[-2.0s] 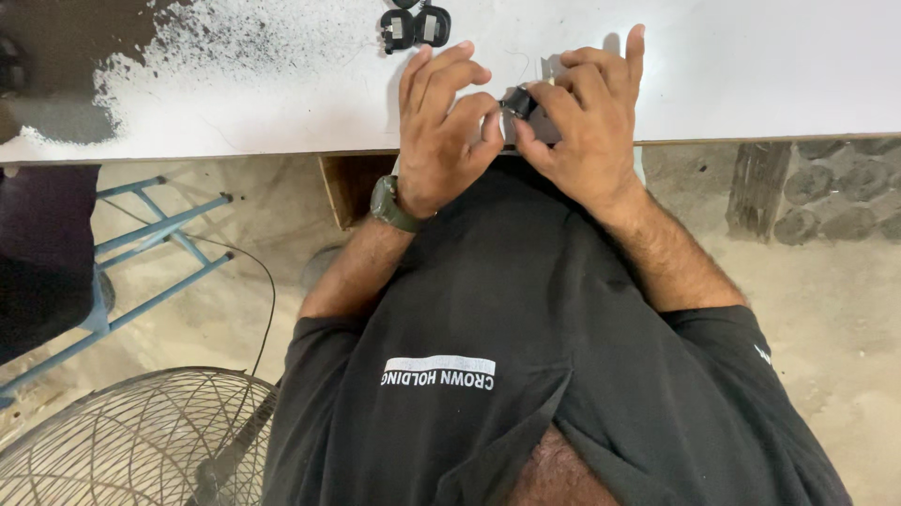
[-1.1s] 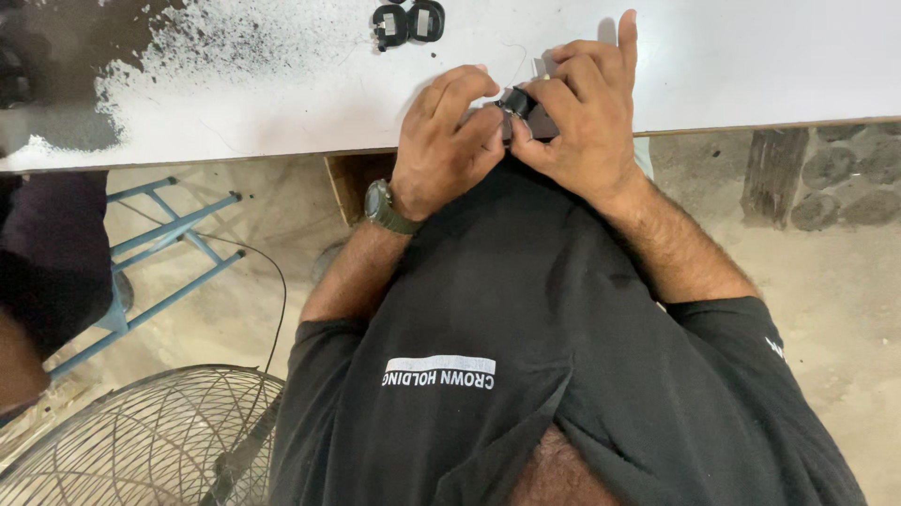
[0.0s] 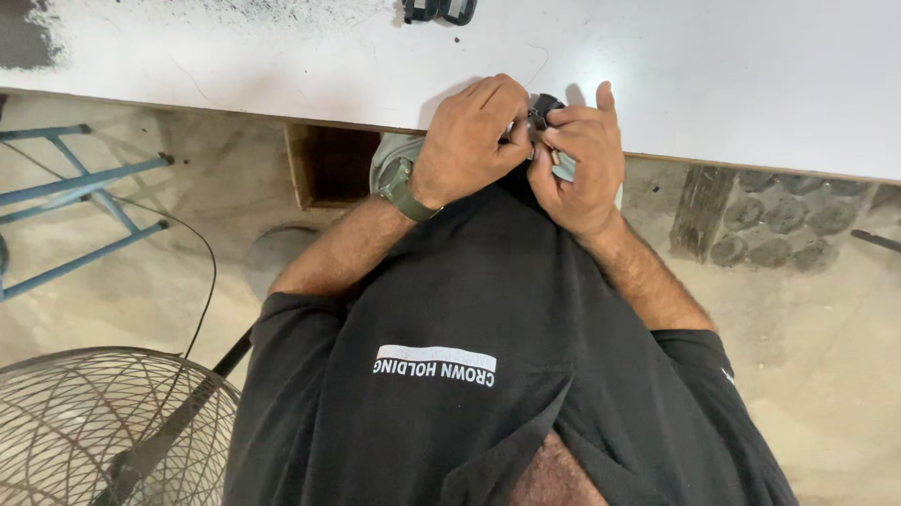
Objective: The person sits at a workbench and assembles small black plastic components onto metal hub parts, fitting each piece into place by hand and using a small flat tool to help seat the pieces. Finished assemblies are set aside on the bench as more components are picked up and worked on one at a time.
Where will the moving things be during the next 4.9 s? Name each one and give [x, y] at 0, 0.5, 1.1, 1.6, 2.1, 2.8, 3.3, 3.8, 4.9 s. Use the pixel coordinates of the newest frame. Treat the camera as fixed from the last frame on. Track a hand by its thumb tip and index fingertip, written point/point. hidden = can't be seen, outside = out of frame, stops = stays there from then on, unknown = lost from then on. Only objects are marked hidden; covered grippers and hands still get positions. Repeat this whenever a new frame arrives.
small flat blade tool with taped handle: [552, 152] [556, 148] [589, 96] [536, 45] [557, 64] [546, 131] [546, 134] [546, 137] [539, 117]
black plastic coil with metal hub: [543, 111] [546, 107] outside stops
black plastic coil with metal hub: [456, 10] [456, 10] [499, 80] [502, 86] [526, 91] [528, 89] [531, 90] [529, 91] [528, 82]
left hand: [519, 122]/[515, 110] [525, 121]/[520, 111] [483, 93]/[498, 60] [519, 118]/[501, 80] [495, 133]/[491, 125] [509, 109]/[506, 94] [513, 115]/[513, 108] [509, 109]/[507, 101] [504, 105]/[499, 99]
right hand: [545, 141]/[551, 137] [552, 130]/[556, 126] [588, 115]/[577, 105] [515, 113]/[521, 63] [525, 113]/[543, 82] [538, 127]/[545, 115] [536, 126]/[543, 117] [537, 126]/[544, 122] [540, 121]/[536, 118]

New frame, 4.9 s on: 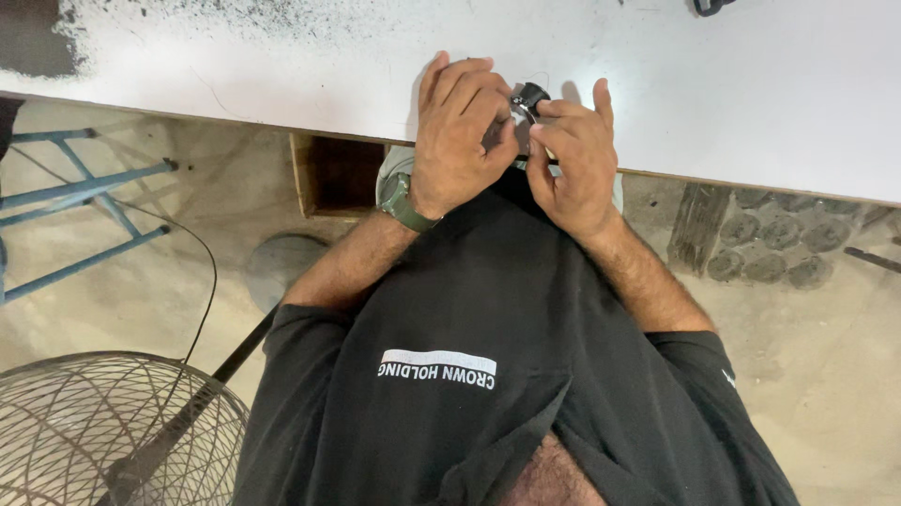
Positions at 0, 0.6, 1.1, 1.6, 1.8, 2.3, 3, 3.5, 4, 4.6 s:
small flat blade tool with taped handle: [539, 132] [559, 82] [553, 87] [550, 92] [547, 95] [568, 121] [548, 136] [607, 103] [527, 64] [556, 77]
black plastic coil with metal hub: [529, 100] [526, 103] [525, 109] [522, 113] [523, 119] [536, 110] [545, 111] [672, 31] stops
black plastic coil with metal hub: outside outside outside outside outside hidden hidden outside [493, 104] [525, 97]
left hand: [506, 121]/[501, 115] [495, 120]/[491, 117] [499, 114]/[501, 109] [509, 126]/[511, 118] [507, 118]/[506, 109] [509, 123]/[503, 117] [521, 124]/[514, 114] outside [470, 123]/[498, 90] [506, 138]/[512, 123]
right hand: [540, 137]/[536, 133] [531, 128]/[548, 102] [527, 131]/[544, 110] [523, 136]/[542, 115] [522, 142]/[539, 117] [554, 137]/[562, 126] [546, 137]/[546, 132] [606, 117]/[611, 105] [508, 127]/[514, 81] [523, 119]/[544, 95]

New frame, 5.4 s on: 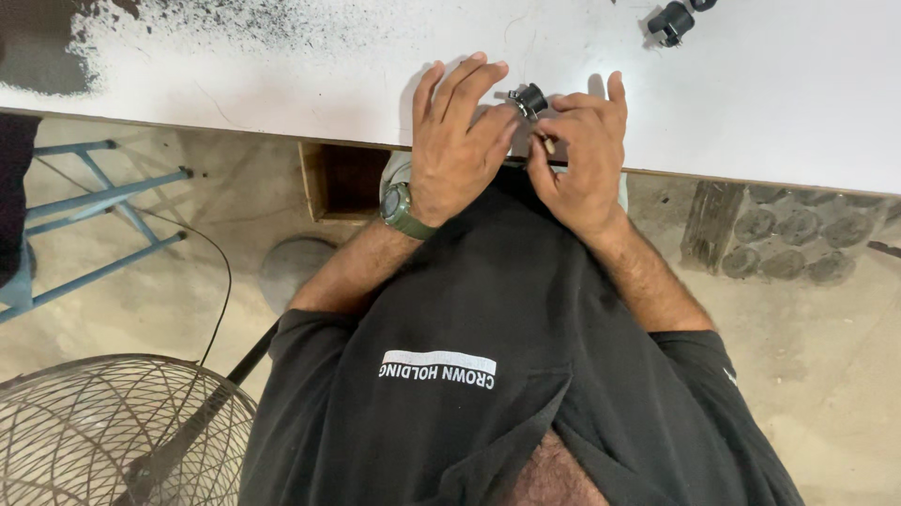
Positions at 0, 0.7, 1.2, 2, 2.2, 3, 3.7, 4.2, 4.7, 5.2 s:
small flat blade tool with taped handle: [543, 139] [543, 142] [543, 142] [534, 134] [557, 107] [554, 74] [538, 86] [547, 142] [542, 147] [581, 99]
black plastic coil with metal hub: [529, 100] [530, 99] [528, 99] [526, 93] [528, 93] [527, 95] [518, 114] [533, 108] [535, 107] [799, 9]
left hand: [510, 124]/[508, 111] [506, 122]/[511, 119] [506, 114]/[504, 108] [505, 114]/[506, 107] [506, 113]/[500, 84] [491, 109]/[496, 104] [495, 117]/[497, 108] [504, 120]/[497, 115] [514, 125]/[504, 118] unknown
right hand: [541, 136]/[545, 126] [534, 132]/[541, 125] [535, 132]/[541, 127] [530, 125]/[529, 119] [557, 129]/[547, 117] [526, 122]/[541, 92] [520, 135]/[533, 107] [538, 145]/[541, 136] [539, 140]/[539, 134] [588, 92]/[599, 78]

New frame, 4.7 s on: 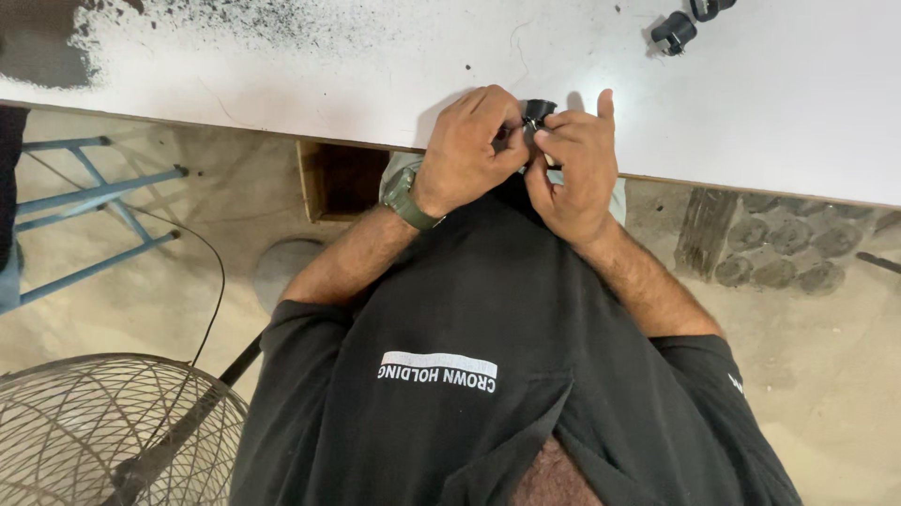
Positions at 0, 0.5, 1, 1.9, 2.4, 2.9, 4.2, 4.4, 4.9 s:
small flat blade tool with taped handle: [543, 152] [583, 106] [625, 56] [578, 94] [568, 87] [571, 101] [541, 162] [530, 147] [530, 148]
black plastic coil with metal hub: [538, 112] [795, 23] stops
black plastic coil with metal hub: hidden hidden hidden [475, 81] [491, 109] [532, 121] stops
right hand: [541, 145]/[541, 139] [590, 99]/[601, 85] [621, 66]/[636, 55] [575, 130]/[563, 117] [527, 149]/[541, 113] [526, 141]/[547, 115] [536, 154]/[541, 151] [533, 157]/[538, 155] [534, 148]/[533, 148]

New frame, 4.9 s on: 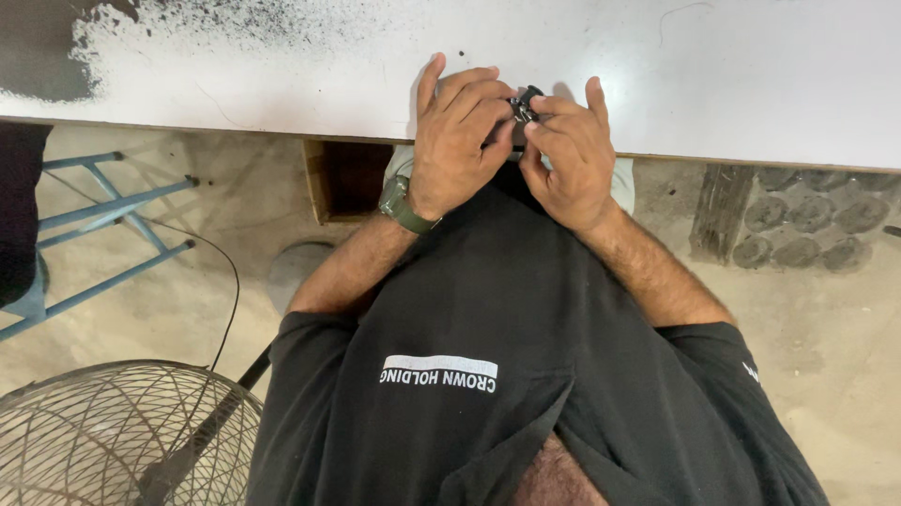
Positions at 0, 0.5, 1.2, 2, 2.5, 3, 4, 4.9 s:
small flat blade tool with taped handle: [531, 134] [561, 78] [553, 93] [537, 149] [529, 145] [611, 78] [579, 82] [561, 152]
black plastic coil with metal hub: [527, 104] [529, 101] [521, 117] [524, 113] [524, 112] outside hidden hidden
black plastic coil with metal hub: hidden hidden hidden hidden hidden outside [550, 109] [536, 118]
left hand: [507, 122]/[506, 118] [500, 112]/[500, 93] [493, 120]/[490, 111] [499, 131]/[493, 121] [503, 130]/[497, 121] [536, 3]/outside [523, 126]/[537, 111] [519, 136]/[519, 132]
right hand: [535, 134]/[533, 133] [531, 125]/[550, 94] [527, 136]/[539, 111] [532, 143]/[535, 132] [530, 137]/[529, 135] [608, 107]/[598, 92] [546, 128]/[568, 103] [551, 147]/[558, 139]

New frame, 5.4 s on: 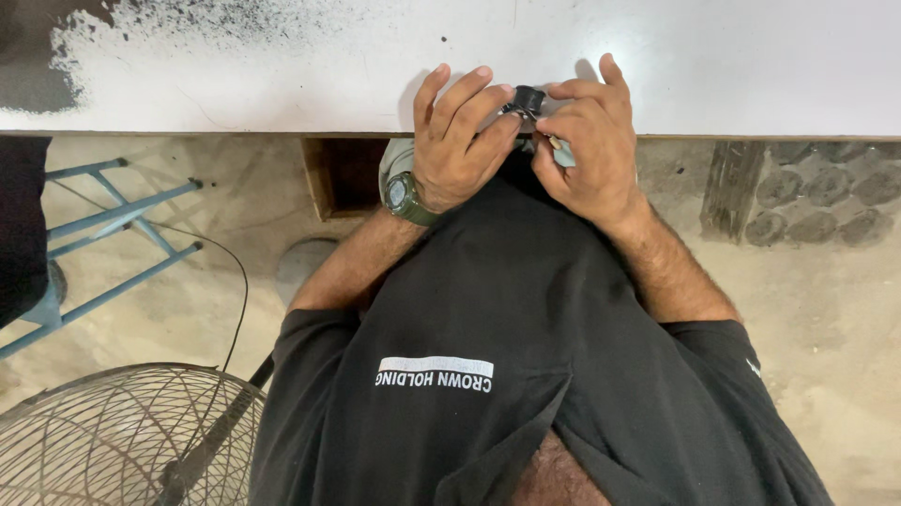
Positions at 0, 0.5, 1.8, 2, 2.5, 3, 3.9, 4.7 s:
small flat blade tool with taped handle: [553, 141] [551, 143] [532, 124] [560, 107] [557, 72] [554, 77] [550, 78] [559, 120]
left hand: [512, 122]/[509, 118] [506, 122]/[508, 121] [506, 116]/[505, 107] [508, 114]/[496, 78] [497, 108]/[498, 99] [502, 113]/[501, 102] [499, 125]/[503, 117] [516, 111]/[501, 105]
right hand: [544, 132]/[544, 126] [543, 133]/[543, 125] [532, 124]/[532, 122] [564, 118]/[549, 109] [532, 117]/[545, 91] [530, 126]/[543, 96] [523, 125]/[540, 99] [556, 125]/[564, 118]

